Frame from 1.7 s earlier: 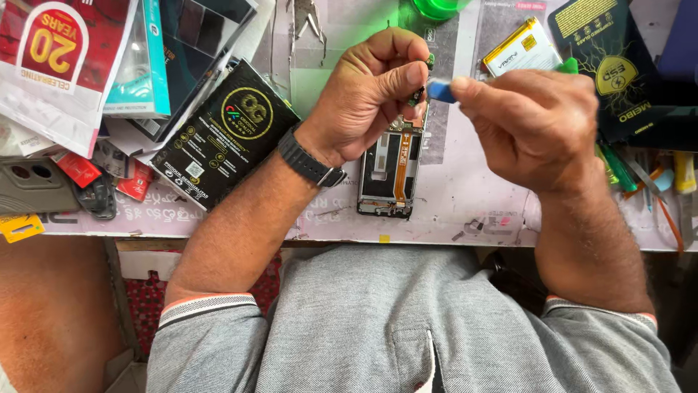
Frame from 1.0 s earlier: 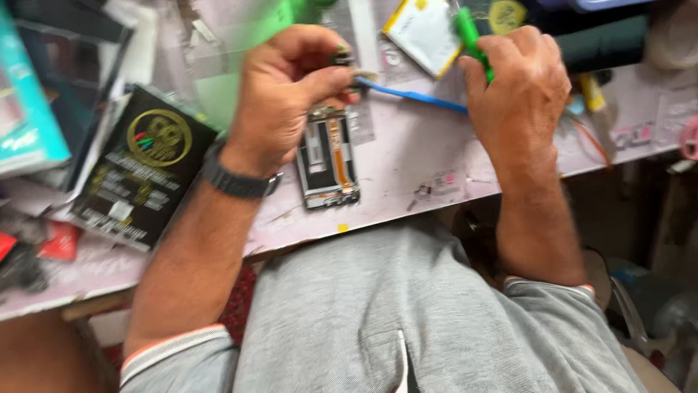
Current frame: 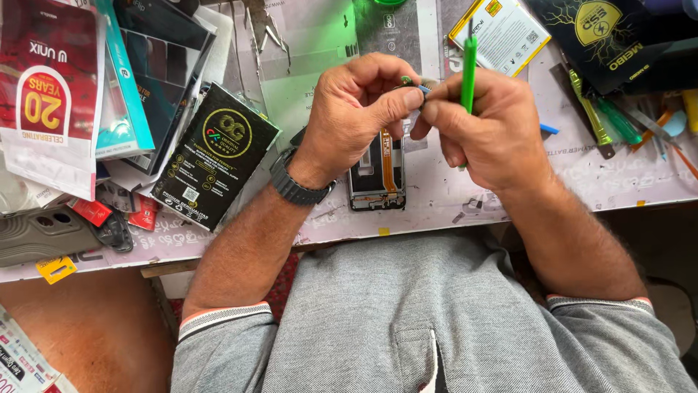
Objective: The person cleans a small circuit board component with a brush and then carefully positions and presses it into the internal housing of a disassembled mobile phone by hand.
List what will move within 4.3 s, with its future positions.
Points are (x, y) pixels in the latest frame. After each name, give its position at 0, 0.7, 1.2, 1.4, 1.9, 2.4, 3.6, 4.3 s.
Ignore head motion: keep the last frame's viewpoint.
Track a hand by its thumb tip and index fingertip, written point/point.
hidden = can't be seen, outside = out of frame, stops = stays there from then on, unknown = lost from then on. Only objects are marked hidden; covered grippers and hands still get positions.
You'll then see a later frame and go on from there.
green utility knife: (468, 83) (502, 83) (504, 114) (543, 75) (485, 173) (471, 169) (466, 165) (460, 167)
small green circuit board: (416, 86) (422, 119) (425, 123) (432, 136) (432, 148) (432, 135) stops
left hand: (414, 96)/(417, 86) (421, 146)/(430, 105) (421, 149)/(427, 118) (428, 162)/(430, 135) (431, 168)/(426, 141) (422, 161)/(422, 141) (418, 156)/(411, 158) (420, 153)/(413, 156)
right hand: (432, 106)/(425, 106) (446, 121)/(449, 106) (480, 112)/(498, 104) (520, 94)/(542, 79) (474, 182)/(479, 146) (471, 180)/(471, 154) (468, 179)/(460, 153) (468, 181)/(459, 153)

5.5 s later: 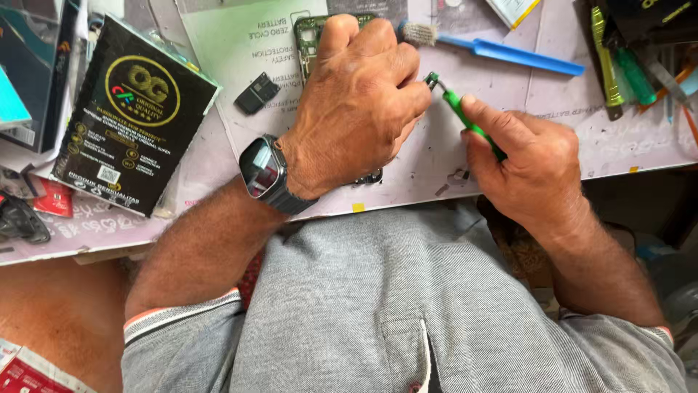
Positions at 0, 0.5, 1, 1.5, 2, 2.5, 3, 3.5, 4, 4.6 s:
green utility knife: (471, 121) (464, 126) (470, 122) (464, 123) (609, 43) stops
small green circuit board: (431, 81) (430, 85) (435, 80) (432, 83) (434, 92) (443, 92) (445, 87) (445, 82) (450, 84) (444, 83)
left hand: (414, 107)/(405, 110) (415, 109)/(407, 108) (419, 107)/(408, 110) (416, 112)/(408, 110) (421, 112)/(416, 89) (425, 111)/(444, 65) (441, 109)/(449, 67) (442, 106)/(441, 63) (441, 115)/(443, 70) (429, 103)/(436, 69)
right hand: (468, 135)/(465, 101) (471, 134)/(467, 99) (472, 134)/(467, 103) (474, 134)/(467, 101) (530, 73)/(534, 55) (453, 100)/(467, 94) (472, 101)/(469, 72) (475, 99)/(473, 78) (463, 86)/(483, 80) (457, 93)/(465, 70)

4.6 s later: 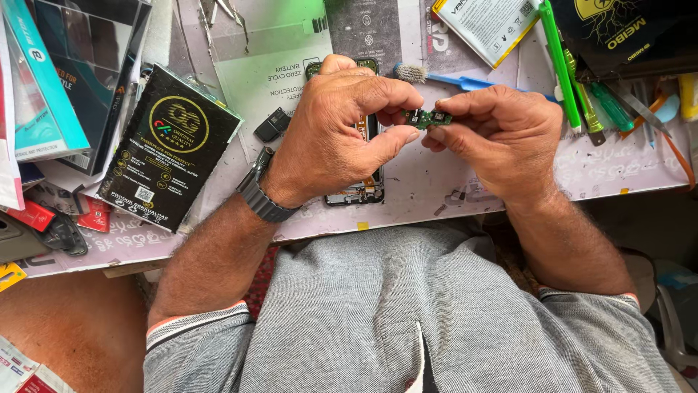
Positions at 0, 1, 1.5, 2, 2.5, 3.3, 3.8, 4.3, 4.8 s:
small green circuit board: (426, 118) (430, 113) (425, 125) (418, 175) (379, 181) (428, 199) (411, 194) (417, 199) (424, 195)
left hand: (413, 135)/(416, 107) (411, 122)/(420, 110) (408, 147)/(414, 117) (337, 185)/(312, 170) (336, 190)/(303, 165) (357, 203)/(362, 192) (400, 219)/(399, 202) (366, 190)/(365, 190) (366, 187)/(368, 184)
right hand: (440, 126)/(446, 107) (449, 118)/(449, 111) (441, 126)/(445, 109) (426, 185)/(426, 163) (389, 183)/(386, 177) (434, 205)/(430, 179) (427, 194)/(428, 168) (424, 202)/(432, 191) (421, 198)/(427, 186)

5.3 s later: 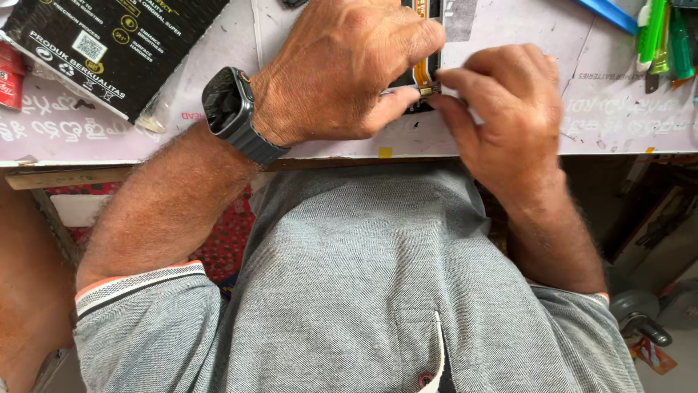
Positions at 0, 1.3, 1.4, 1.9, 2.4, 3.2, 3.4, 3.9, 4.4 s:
small green circuit board: (433, 92) (433, 107) (433, 103) (430, 101) (431, 99) (425, 112) (423, 110) (417, 107) (416, 104)
left hand: (409, 95)/(424, 47) (389, 82)/(413, 64) (388, 82)/(412, 64) (391, 81)/(411, 64) (402, 99)/(409, 78) (404, 89)/(410, 74) (403, 87)/(409, 75) (400, 90)/(406, 72) (397, 90)/(403, 75)
right hand: (442, 100)/(453, 83) (449, 116)/(460, 96) (454, 111)/(464, 94) (447, 110)/(460, 90) (445, 104)/(460, 87) (445, 119)/(447, 102) (439, 116)/(446, 100) (431, 116)/(433, 97) (425, 117)/(434, 103)

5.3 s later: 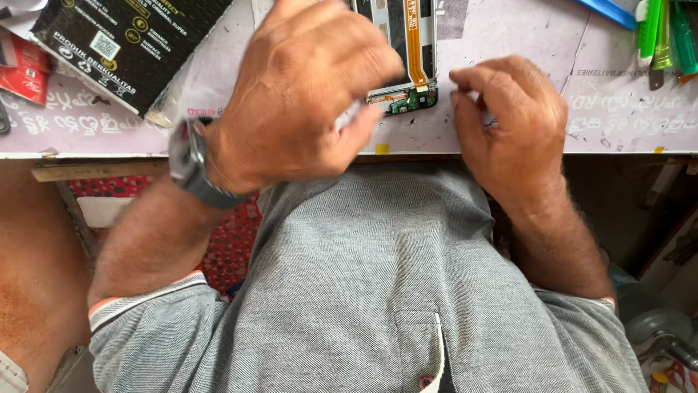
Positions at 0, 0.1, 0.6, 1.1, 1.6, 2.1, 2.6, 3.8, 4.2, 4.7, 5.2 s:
small green circuit board: (410, 102) (410, 102) (410, 102) (406, 107) (408, 114) (411, 126) (422, 139) (399, 117) (388, 110) stops
disassembled phone housing: (401, 33) (401, 33) (401, 33) (389, 37) (393, 46) (395, 59) (397, 77) (408, 35) stops
left hand: (365, 109)/(382, 70) (355, 96)/(357, 62) (376, 122)/(371, 63) (377, 124)/(380, 74) (380, 130)/(380, 82) (387, 147)/(389, 97) (379, 146)/(385, 136) (407, 125)/(388, 48) (399, 111)/(388, 59) (400, 115)/(387, 60) (400, 119)/(388, 62)
right hand: (462, 89)/(460, 82) (462, 69)/(462, 55) (443, 66)/(451, 52) (450, 45)/(461, 60) (443, 53)/(449, 58) (452, 69)/(458, 83) (452, 77)/(454, 81) (457, 63)/(456, 54) (442, 79)/(447, 56) (425, 95)/(446, 50) (427, 98)/(445, 48)

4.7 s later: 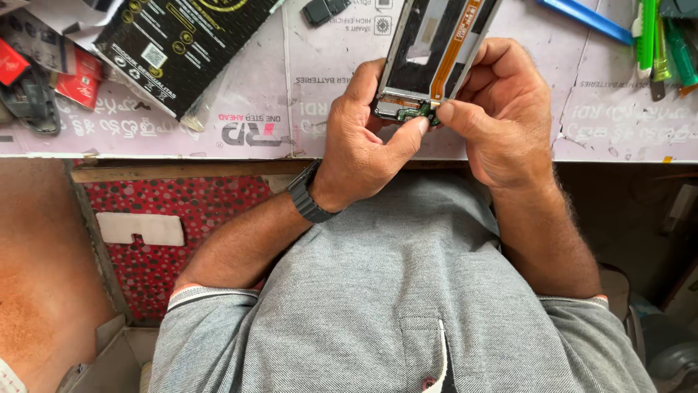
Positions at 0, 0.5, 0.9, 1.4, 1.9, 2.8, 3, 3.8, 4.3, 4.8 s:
small green circuit board: (416, 114) (416, 115) (425, 121) (415, 122) (411, 123) (403, 123) (404, 122) (428, 116) (430, 121) (422, 122)
disassembled phone housing: (434, 42) (432, 41) (426, 49) (424, 50) (424, 51) (423, 50) (423, 50) (429, 50) (431, 55) (413, 41)
left hand: (422, 123)/(412, 73) (421, 126)/(412, 74) (420, 110)/(403, 59) (421, 116)/(396, 49) (424, 112)/(396, 49) (424, 113)/(394, 47) (424, 113)/(394, 47) (413, 114)/(400, 38) (410, 116)/(399, 49) (412, 104)/(398, 50)
right hand: (445, 104)/(464, 65) (447, 106)/(463, 63) (436, 113)/(456, 72) (439, 116)/(456, 71) (440, 117)/(455, 74) (434, 110)/(452, 78) (434, 110)/(451, 75) (440, 105)/(454, 73) (452, 111)/(456, 68) (437, 115)/(442, 61)

